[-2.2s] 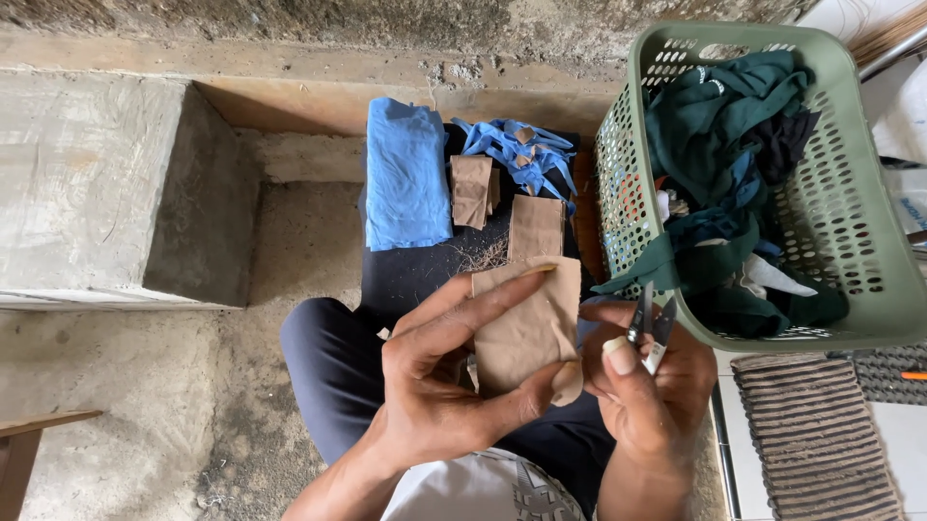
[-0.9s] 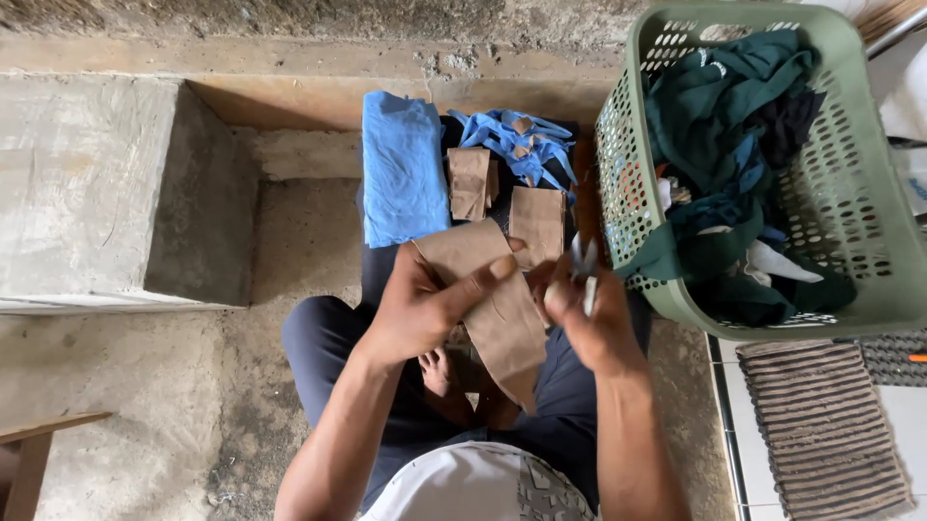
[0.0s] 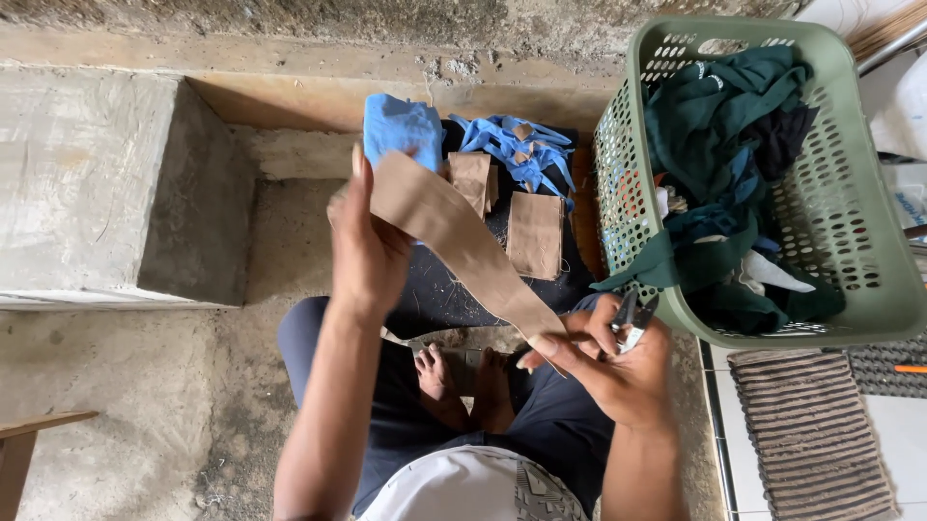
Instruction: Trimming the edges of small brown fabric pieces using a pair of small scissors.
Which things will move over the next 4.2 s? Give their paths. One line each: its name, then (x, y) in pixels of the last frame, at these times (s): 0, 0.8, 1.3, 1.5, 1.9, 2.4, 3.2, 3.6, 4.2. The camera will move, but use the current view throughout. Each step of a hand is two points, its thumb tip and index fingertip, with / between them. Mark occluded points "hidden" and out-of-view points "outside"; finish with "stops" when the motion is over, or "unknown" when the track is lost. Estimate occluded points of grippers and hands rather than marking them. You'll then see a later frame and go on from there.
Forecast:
brown fabric strip: (461, 243) (504, 323) (497, 306) (501, 305) (500, 300) (505, 298) (507, 295) (507, 295) (513, 343)
small scissors: (632, 321) (609, 325) (639, 361) (651, 382) (678, 379) (700, 364) (714, 361) (713, 354) (688, 339)
left hand: (358, 166)/(416, 150) (492, 342)/(479, 311) (512, 351)/(493, 272) (527, 366)/(492, 264) (525, 358)/(470, 238) (532, 345)/(472, 244) (538, 351)/(469, 244) (535, 349)/(476, 249) (506, 329)/(507, 289)
right hand: (547, 350)/(601, 356) (521, 361)/(581, 362) (535, 379)/(599, 394) (539, 391)/(612, 410) (578, 396)/(639, 403) (566, 362)/(645, 385) (577, 353)/(655, 380) (580, 346)/(653, 371) (572, 353)/(644, 370)

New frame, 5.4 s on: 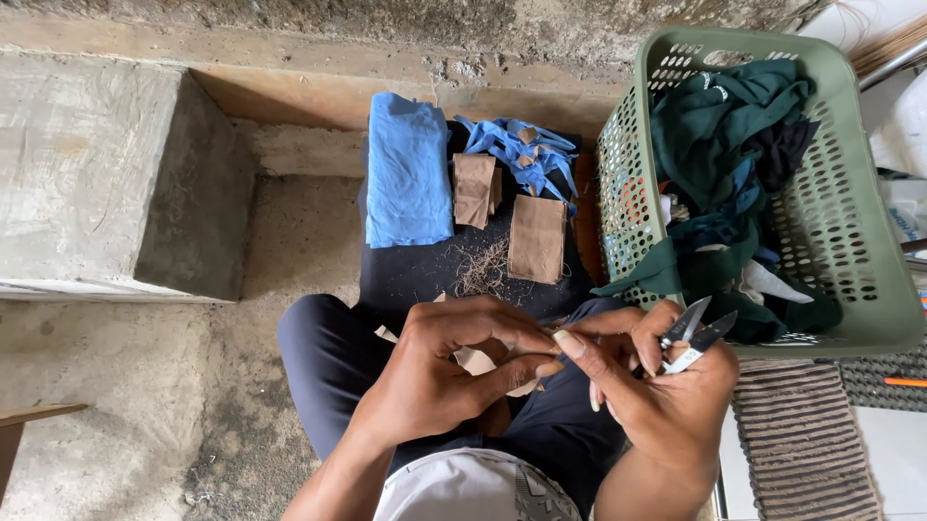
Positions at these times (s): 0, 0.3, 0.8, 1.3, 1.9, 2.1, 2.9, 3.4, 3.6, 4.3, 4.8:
brown fabric strip: (492, 359) (506, 356) (521, 350) (519, 346) (518, 351) (518, 351) (539, 347) (532, 347) stops
small scissors: (691, 337) (686, 346) (618, 367) (616, 366) (609, 358) (609, 358) (617, 346) (617, 343) (616, 345) (608, 349) (608, 351)
left hand: (545, 370)/(550, 350) (541, 373)/(551, 340) (547, 371)/(561, 333) (548, 362)/(566, 323) (552, 366)/(571, 327) (552, 366)/(570, 324) (553, 372)/(555, 326) (549, 365)/(566, 322) (550, 365)/(561, 320) (549, 369)/(566, 324) (556, 374)/(570, 330)
right hand: (575, 350)/(650, 371) (616, 343)/(637, 365) (601, 366)/(584, 371) (598, 361)/(585, 374) (591, 355)/(581, 371) (589, 356)/(577, 364) (572, 344)/(569, 347) (574, 342)/(572, 348) (638, 334)/(587, 340) (595, 349)/(625, 387) (587, 348)/(606, 384)

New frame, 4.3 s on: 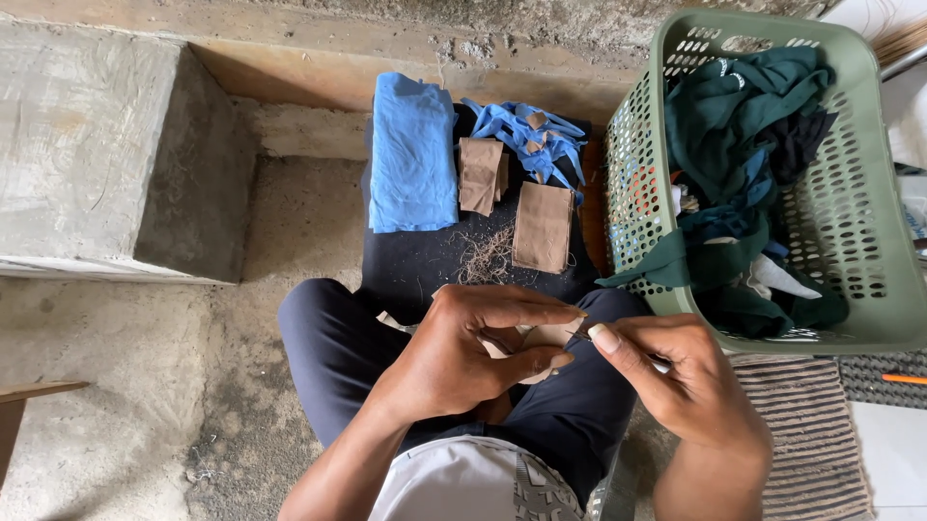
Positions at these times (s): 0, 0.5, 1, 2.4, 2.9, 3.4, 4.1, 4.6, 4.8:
right hand: (603, 342)/(632, 381) (594, 342)/(613, 378) (593, 341)/(597, 373) (596, 342)/(612, 379) (595, 343)/(585, 360) (595, 344)/(577, 347) (595, 344)/(583, 347) (591, 343)/(588, 363) (589, 344)/(591, 367)

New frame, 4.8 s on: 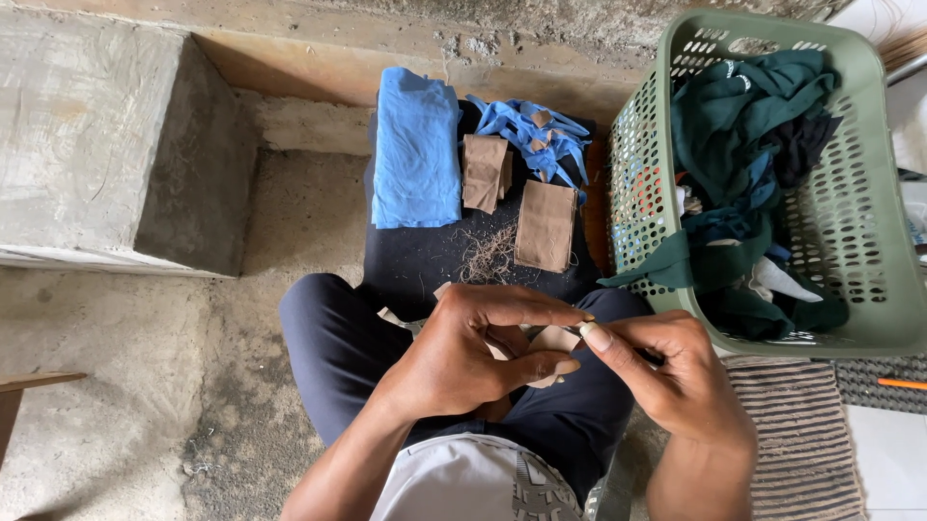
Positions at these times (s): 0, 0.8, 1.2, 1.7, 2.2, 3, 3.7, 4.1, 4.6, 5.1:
brown fabric strip: (549, 342) (550, 345) (551, 346) (554, 346) (554, 346) (548, 343) (526, 344) (468, 328) (473, 335) (493, 328)
small scissors: (616, 343) (618, 345) (619, 346) (623, 345) (624, 347) (628, 349) (620, 306) (618, 144) (544, 277) (573, 312)
left hand: (568, 367)/(583, 320) (565, 369)/(584, 326) (565, 372)/(581, 323) (570, 370)/(588, 323) (568, 368)/(590, 325) (558, 366)/(582, 309) (539, 360)/(561, 285) (488, 333)/(468, 258) (492, 327)/(473, 244) (508, 339)/(503, 239)
right hand: (594, 343)/(595, 367) (591, 343)/(592, 365) (596, 345)/(590, 362) (594, 342)/(597, 369) (595, 342)/(587, 352) (609, 353)/(592, 360) (579, 312)/(577, 308) (595, 137)/(594, 150) (514, 294)/(505, 292) (531, 324)/(525, 334)

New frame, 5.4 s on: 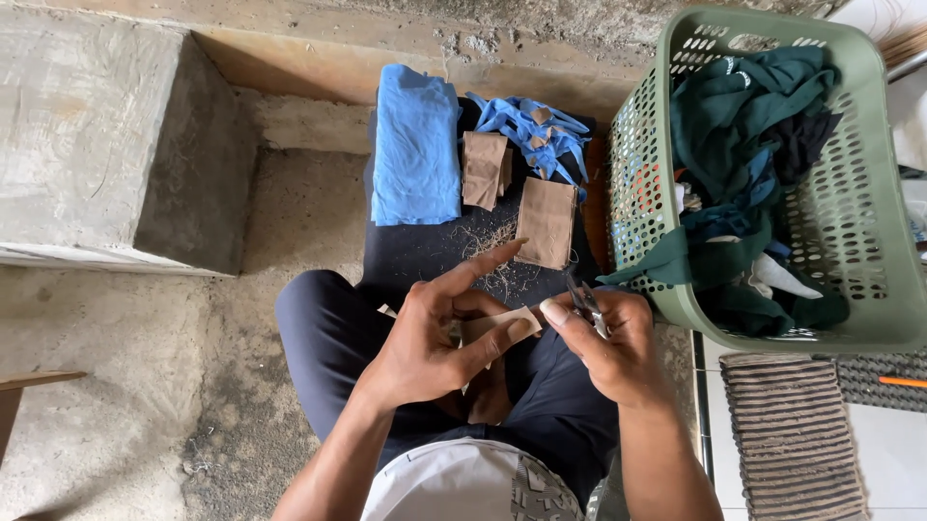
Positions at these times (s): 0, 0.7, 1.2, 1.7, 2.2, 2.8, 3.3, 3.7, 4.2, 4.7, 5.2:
brown fabric strip: (500, 327) (503, 354) (539, 388) (543, 390) (543, 385) (543, 385) (541, 383) (545, 388) (527, 382) (533, 308) (531, 313)
small scissors: (587, 305) (608, 345) (607, 403) (608, 411) (606, 408) (605, 408) (604, 407) (609, 405) (640, 383) (656, 313) (661, 370)
left hand: (520, 333)/(520, 246) (534, 364)/(530, 271) (560, 400)/(552, 306) (568, 402)/(554, 318) (567, 397)/(554, 315) (567, 397)/(552, 315) (561, 394)/(551, 324) (565, 403)/(557, 329) (563, 396)/(565, 291) (555, 370)/(543, 393) (540, 324)/(531, 305)
right hand: (557, 316)/(549, 321) (600, 361)/(593, 314) (598, 423)/(605, 374) (596, 427)/(607, 382) (598, 423)/(606, 384) (598, 421)/(608, 390) (599, 416)/(606, 386) (598, 423)/(610, 375) (584, 383)/(588, 375) (611, 319)/(611, 319) (611, 373)/(614, 388)

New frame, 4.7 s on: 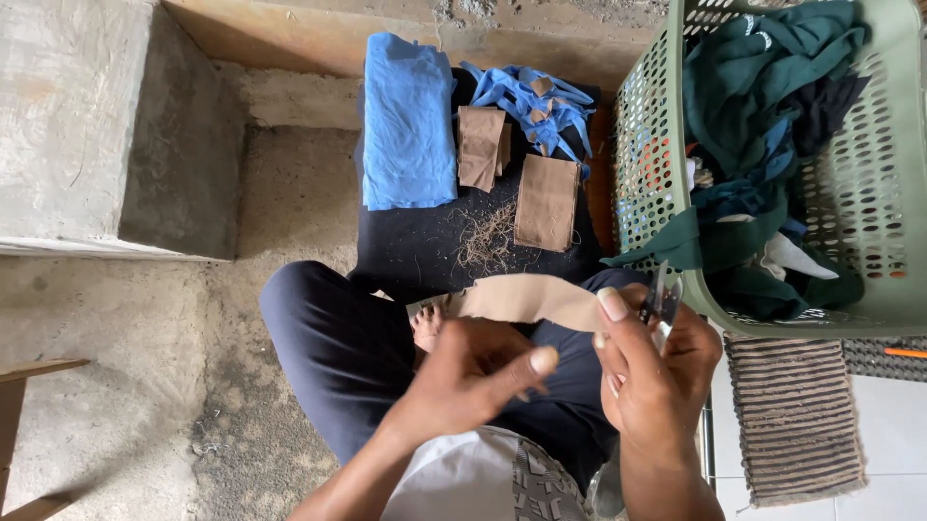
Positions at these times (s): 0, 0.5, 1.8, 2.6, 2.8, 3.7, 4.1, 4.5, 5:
brown fabric strip: (529, 300) (528, 303) (575, 317) (511, 329) (516, 322) (502, 298) (523, 314) (519, 324) (500, 306)
small scissors: (660, 305) (665, 363) (714, 348) (638, 347) (623, 328) (653, 417) (652, 414) (658, 433) (629, 433)
left hand: (552, 364)/(540, 384) (536, 316)/(527, 295) (521, 315)/(562, 327) (490, 284)/(516, 317) (486, 315)/(560, 351) (569, 391)/(553, 288) (563, 397)/(559, 311) (548, 373)/(545, 317) (521, 339)/(514, 309)
right hand: (612, 311)/(612, 311) (611, 366)/(615, 382) (661, 366)/(686, 359) (588, 356)/(587, 352) (583, 332)/(576, 334) (607, 404)/(599, 406) (596, 401)/(599, 403) (604, 422)/(611, 418) (579, 426)/(587, 430)

